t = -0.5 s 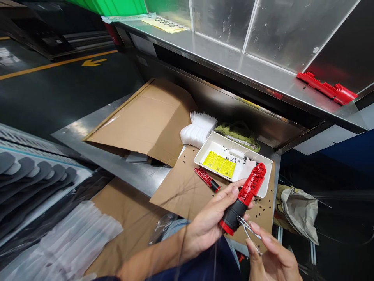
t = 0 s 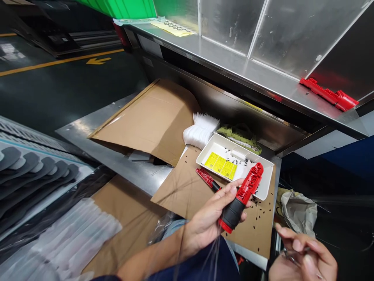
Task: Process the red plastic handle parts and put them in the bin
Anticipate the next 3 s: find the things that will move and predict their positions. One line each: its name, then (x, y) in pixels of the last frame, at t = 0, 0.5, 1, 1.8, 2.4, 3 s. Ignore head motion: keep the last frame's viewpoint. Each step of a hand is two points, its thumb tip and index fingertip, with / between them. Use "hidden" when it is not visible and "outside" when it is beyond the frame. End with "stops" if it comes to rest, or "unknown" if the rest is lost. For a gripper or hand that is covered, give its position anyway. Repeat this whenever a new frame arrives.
red plastic handle with black grip: (241, 197) (176, 187) (196, 179) (199, 178) stops
red plastic handle with black grip: (209, 180) (208, 181) (210, 193) (226, 192) (232, 201) (234, 202)
small metal nippers: (292, 258) hidden hidden (265, 228) (245, 241) (240, 240)
left hand: (238, 186)/(245, 181) (178, 183)/(176, 180) (188, 186)/(195, 181) (225, 176)/(240, 185) (234, 193)/(244, 183) (237, 195)/(248, 185)
right hand: (301, 248)/(302, 242) (215, 194)/(218, 189) (216, 207)/(214, 216) (257, 235)/(267, 220) (242, 252)/(254, 250) (240, 252)/(249, 249)

